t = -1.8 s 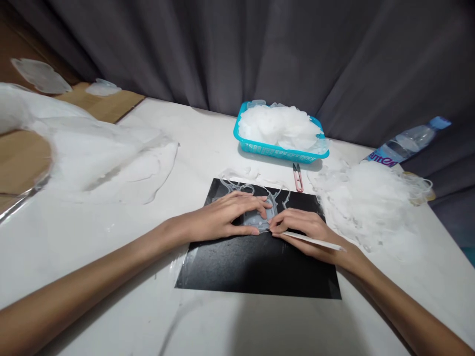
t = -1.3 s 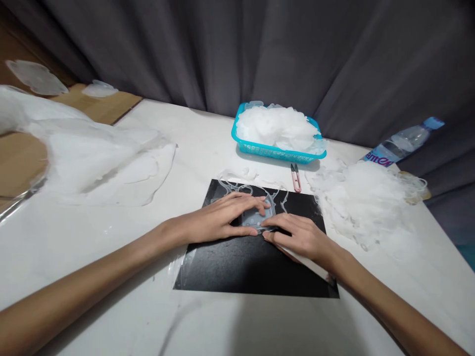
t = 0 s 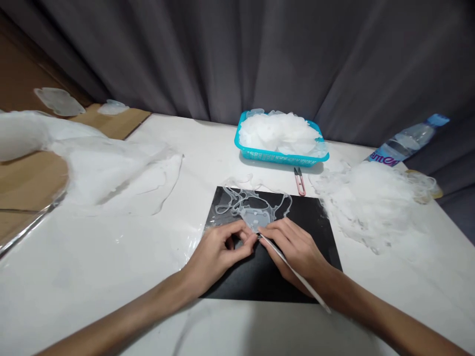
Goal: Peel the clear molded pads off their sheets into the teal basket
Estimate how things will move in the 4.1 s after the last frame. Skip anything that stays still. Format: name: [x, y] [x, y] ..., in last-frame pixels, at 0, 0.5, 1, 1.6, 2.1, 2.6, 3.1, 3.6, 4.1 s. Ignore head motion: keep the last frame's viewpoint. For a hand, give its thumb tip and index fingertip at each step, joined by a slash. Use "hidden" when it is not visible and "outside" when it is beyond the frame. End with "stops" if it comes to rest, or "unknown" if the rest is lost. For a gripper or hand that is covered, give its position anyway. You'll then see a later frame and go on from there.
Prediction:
white craft knife: [294, 272] [336, 201] [304, 250] [292, 263] [298, 271] [303, 271] [304, 261] [287, 263] [287, 271]
clear molded pad: [256, 219] [289, 191] [247, 226] [243, 229] [245, 240] [224, 205] [232, 226] [228, 231] [225, 227]
stringy clear sheet trim: [249, 204] [265, 208] [260, 204] [255, 206] [255, 208] [257, 211] [254, 217] [248, 209] [249, 208]
left hand: [257, 239]/[252, 249] [241, 245]/[232, 249] [254, 235]/[253, 214] [254, 228]/[254, 227] [262, 233]/[260, 238] [222, 189]/[217, 193] [247, 229]/[240, 218] [245, 222]/[239, 231] [232, 204]/[229, 211]
right hand: [265, 242]/[258, 237] [305, 186]/[302, 193] [268, 245]/[258, 240] [268, 231]/[264, 229] [270, 232]/[264, 234] [283, 227]/[281, 235] [272, 226]/[261, 218] [253, 230]/[253, 235] [253, 238]/[255, 248]

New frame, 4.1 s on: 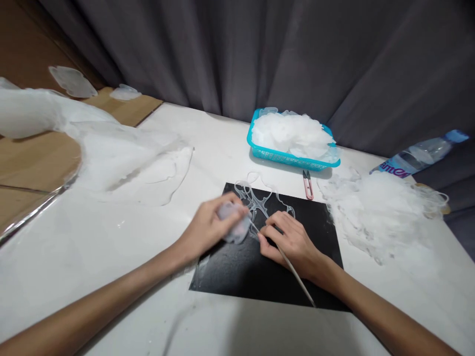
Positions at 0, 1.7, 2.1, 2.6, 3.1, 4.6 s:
white craft knife: [294, 271] [468, 215] [301, 243] [306, 241] [309, 236] [306, 237]
clear molded pad: [235, 222] [239, 219] [244, 218] [255, 227] [255, 215] [256, 212]
left hand: [243, 200]/[238, 207] [249, 198]/[248, 207] [245, 202]/[252, 205] [256, 211]/[266, 217] [235, 187]/[266, 203] [235, 185]/[267, 201]
right hand: [261, 236]/[263, 246] [387, 168]/[369, 171] [274, 213]/[268, 205] [272, 216]/[269, 220] [282, 204]/[269, 210] [277, 208]/[271, 218]

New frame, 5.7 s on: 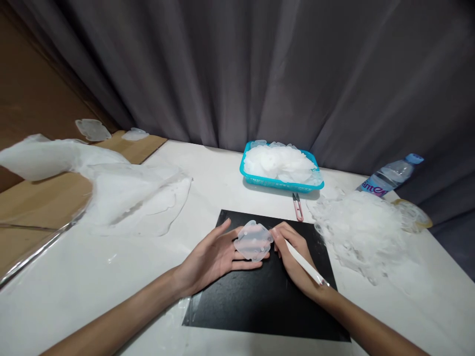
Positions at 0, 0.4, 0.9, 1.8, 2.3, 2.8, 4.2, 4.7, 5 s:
clear molded pad: [253, 241] [253, 241] [252, 240] [252, 243] [252, 247] [251, 250] [250, 253] [251, 248] [251, 247]
left hand: [233, 218]/[264, 230] [232, 220]/[264, 230] [230, 219]/[262, 227] [244, 238]/[264, 236] [245, 240]/[264, 240] [246, 244]/[265, 241] [248, 249]/[264, 246] [242, 233]/[267, 241] [239, 227]/[266, 237]
right hand: [274, 229]/[271, 248] [273, 228]/[270, 245] [273, 228]/[269, 245] [270, 235]/[268, 248] [269, 235]/[266, 247] [268, 237]/[264, 248] [266, 239]/[264, 252] [270, 234]/[268, 249] [276, 228]/[266, 241]

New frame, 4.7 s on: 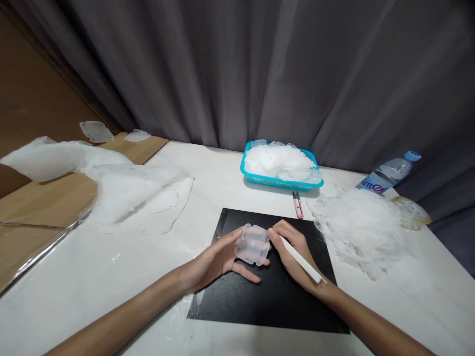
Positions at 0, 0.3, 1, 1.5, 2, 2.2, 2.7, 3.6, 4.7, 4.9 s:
clear molded pad: [252, 244] [252, 243] [253, 244] [253, 244] [254, 245] [253, 245] [254, 245] [246, 226] [280, 184] [277, 189]
left hand: [243, 230]/[267, 237] [240, 224]/[267, 234] [239, 226]/[266, 233] [241, 228]/[268, 235] [242, 229]/[269, 236] [242, 228]/[269, 235] [242, 228]/[269, 236] [235, 209]/[260, 211] [272, 170]/[289, 168] [271, 177]/[289, 179]
right hand: [271, 231]/[268, 246] [277, 225]/[267, 238] [274, 228]/[269, 243] [273, 230]/[272, 248] [273, 230]/[272, 248] [272, 230]/[273, 249] [272, 230]/[273, 249] [274, 226]/[266, 239] [270, 229]/[261, 240] [270, 230]/[261, 241]

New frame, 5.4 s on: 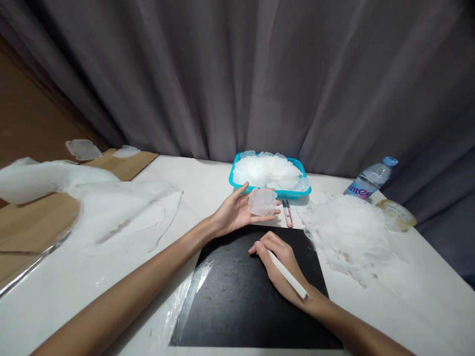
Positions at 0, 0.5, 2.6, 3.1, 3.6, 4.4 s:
white craft knife: [287, 274] [285, 272] [286, 285] [285, 283] stops
clear molded pad: hidden hidden [181, 174] hidden hidden [186, 165]
left hand: [253, 185]/[275, 194] [263, 175]/[257, 154] [175, 169]/[173, 168] [179, 173]/[176, 170] [182, 172]/[180, 169] [191, 163]/[182, 163]

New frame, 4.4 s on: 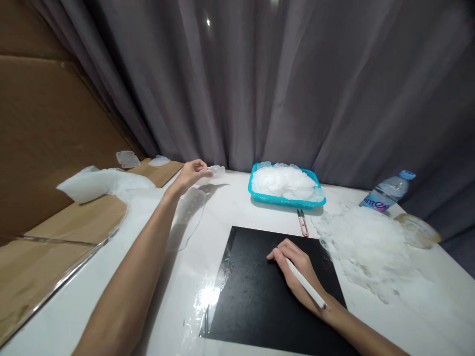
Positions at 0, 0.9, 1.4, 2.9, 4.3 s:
white craft knife: [305, 283] [313, 275] [321, 276] [321, 264] [315, 268]
clear molded pad: [214, 172] [255, 266] [246, 263] [247, 274] [247, 269]
clear molded pad: hidden [275, 258] [271, 260] [272, 257] [270, 247]
left hand: [218, 171]/[211, 170] [262, 252]/[252, 253] [251, 246]/[244, 253] [254, 258]/[267, 265] [251, 255]/[267, 256]
right hand: [277, 252]/[270, 264] [281, 248]/[278, 260] [285, 247]/[287, 269] [285, 246]/[279, 255] [278, 258]/[282, 270]

